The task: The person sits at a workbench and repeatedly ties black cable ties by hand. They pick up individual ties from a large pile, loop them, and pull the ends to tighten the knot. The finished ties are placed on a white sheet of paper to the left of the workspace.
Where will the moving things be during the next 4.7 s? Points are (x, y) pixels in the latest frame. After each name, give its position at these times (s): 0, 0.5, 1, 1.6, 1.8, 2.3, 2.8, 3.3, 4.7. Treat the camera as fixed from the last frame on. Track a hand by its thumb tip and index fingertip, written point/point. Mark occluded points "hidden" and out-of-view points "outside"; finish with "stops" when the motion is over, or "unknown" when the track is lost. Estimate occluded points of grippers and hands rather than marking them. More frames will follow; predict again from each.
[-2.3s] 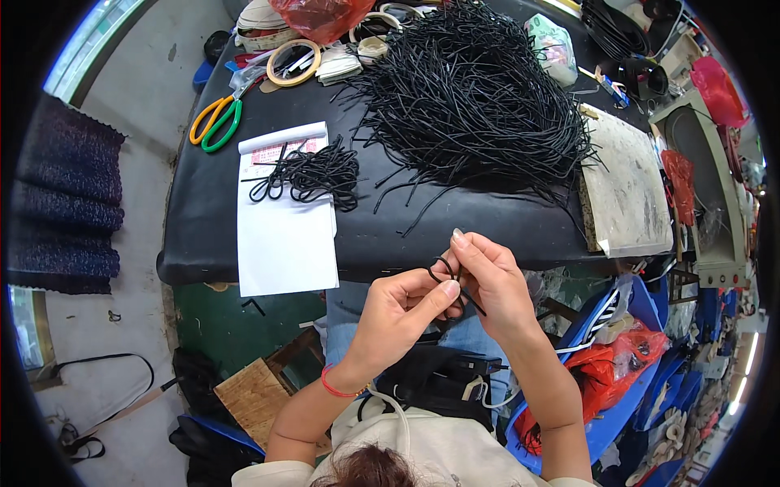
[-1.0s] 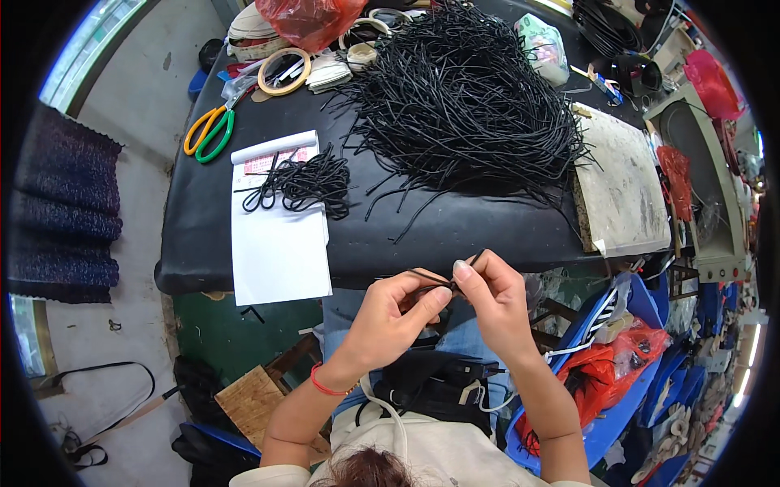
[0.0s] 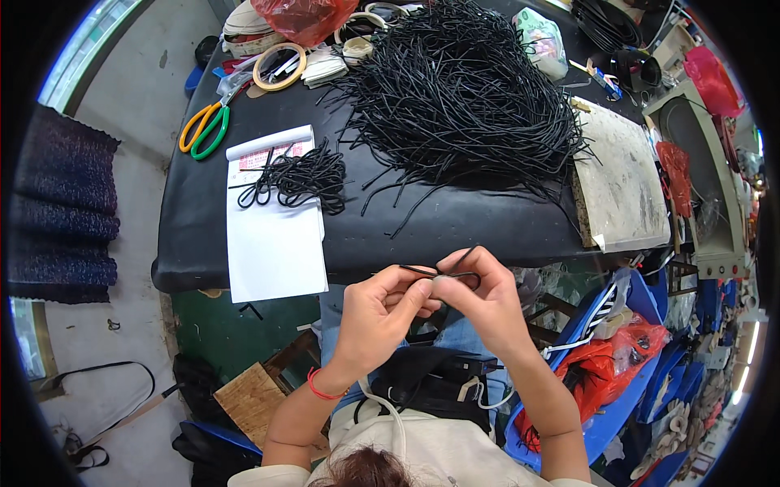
black cord tie: (439, 274) (438, 273) (362, 230) hidden hidden hidden hidden hidden hidden
black cord tie: (417, 205) (417, 205) (417, 205) (410, 198) (412, 217) (391, 252) (415, 204) (416, 238) (431, 271)
left hand: (424, 282)/(434, 275) (415, 272)/(427, 267) (356, 232)/(355, 219) (396, 232)/(389, 209) (397, 231)/(392, 208) (364, 262)/(370, 253) (408, 250)/(424, 241) (409, 254)/(419, 244) (418, 278)/(431, 256)
right hand: (446, 272)/(443, 269) (459, 259)/(441, 265) (465, 244)/(456, 243) (424, 227)/(421, 213) (423, 227)/(421, 218) (417, 254)/(414, 237) (454, 243)/(448, 225) (438, 259)/(438, 246) (450, 283)/(445, 271)

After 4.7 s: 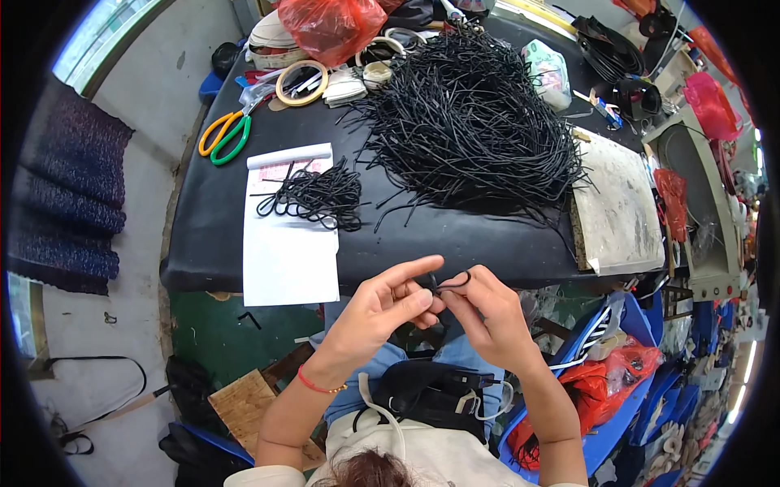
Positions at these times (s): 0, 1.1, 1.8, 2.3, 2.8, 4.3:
black cord tie: (439, 285) (427, 289) (447, 305) (446, 311) (447, 297) (432, 277)
left hand: (425, 292)/(437, 273) (423, 298)/(409, 272) (446, 318)/(439, 302) (446, 323)/(445, 320) (436, 316)/(440, 301) (421, 275)/(428, 266)
right hand: (453, 298)/(450, 287) (430, 300)/(444, 269) (452, 274)/(454, 289) (453, 282)/(454, 305) (455, 262)/(463, 292) (478, 263)/(451, 258)

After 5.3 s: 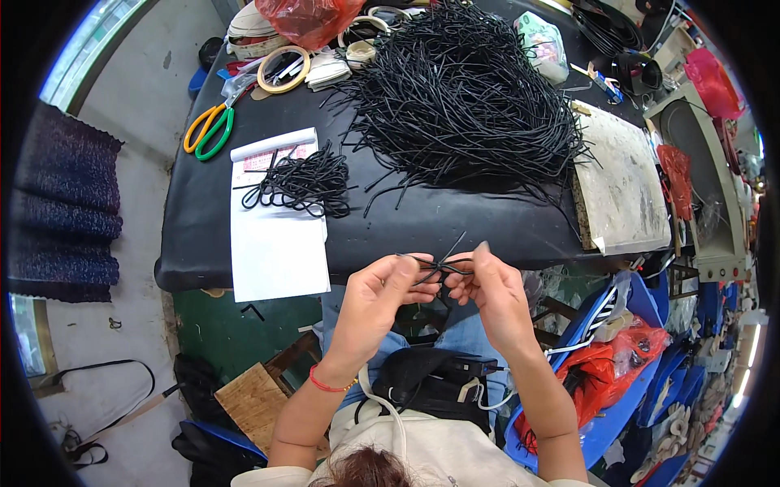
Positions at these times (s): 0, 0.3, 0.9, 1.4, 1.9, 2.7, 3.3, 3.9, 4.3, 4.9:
black cord tie: (440, 267) (436, 276) (429, 272) (431, 271) (430, 271) (430, 261) (436, 279) (309, 214) stops
black cord tie: hidden hidden hidden hidden hidden hidden hidden (469, 156) (453, 177) (425, 152)
left hand: (409, 260)/(430, 259) (424, 274)/(432, 270) (359, 239)/(424, 260) (424, 279)/(424, 264) (424, 279)/(425, 264) (426, 264)/(433, 248) (436, 289)/(444, 290) (274, 176)/(249, 167) (370, 213)/(368, 187) (402, 241)/(415, 236)
right hand: (477, 251)/(446, 263) (448, 272)/(445, 278) (473, 249)/(437, 265) (441, 281)/(436, 275) (436, 284)/(432, 275) (449, 256)/(443, 270) (450, 251)/(435, 270) (475, 165)/(476, 155) (473, 189)/(465, 177) (459, 161)/(456, 146)

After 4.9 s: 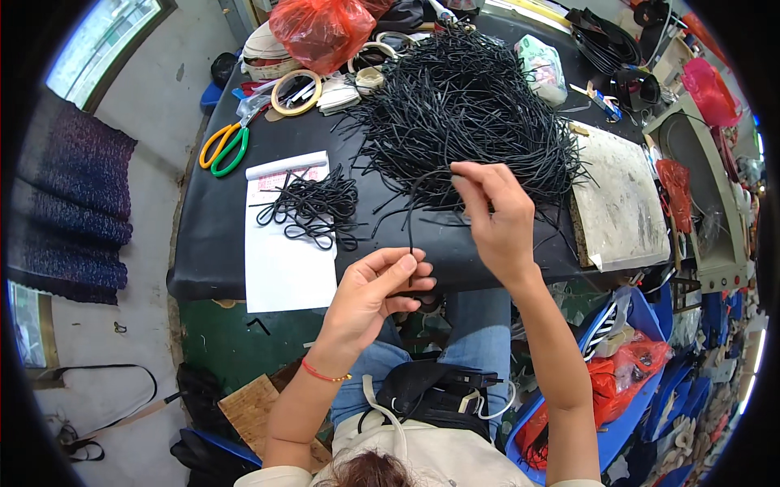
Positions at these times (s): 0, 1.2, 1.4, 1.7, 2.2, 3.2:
black cord tie: (427, 178) (411, 259) (408, 264) (430, 278) (423, 275) (433, 287)
left hand: (405, 259)/(418, 255) (408, 273)/(417, 271) (407, 282)/(413, 280) (416, 295)/(426, 279) (414, 287)/(419, 270) (433, 312)/(424, 273)
right hand: (458, 186)/(455, 172) (436, 278)/(427, 262) (455, 278)/(446, 264) (446, 276)/(444, 271) (433, 305)/(424, 296) (435, 267)/(437, 277)

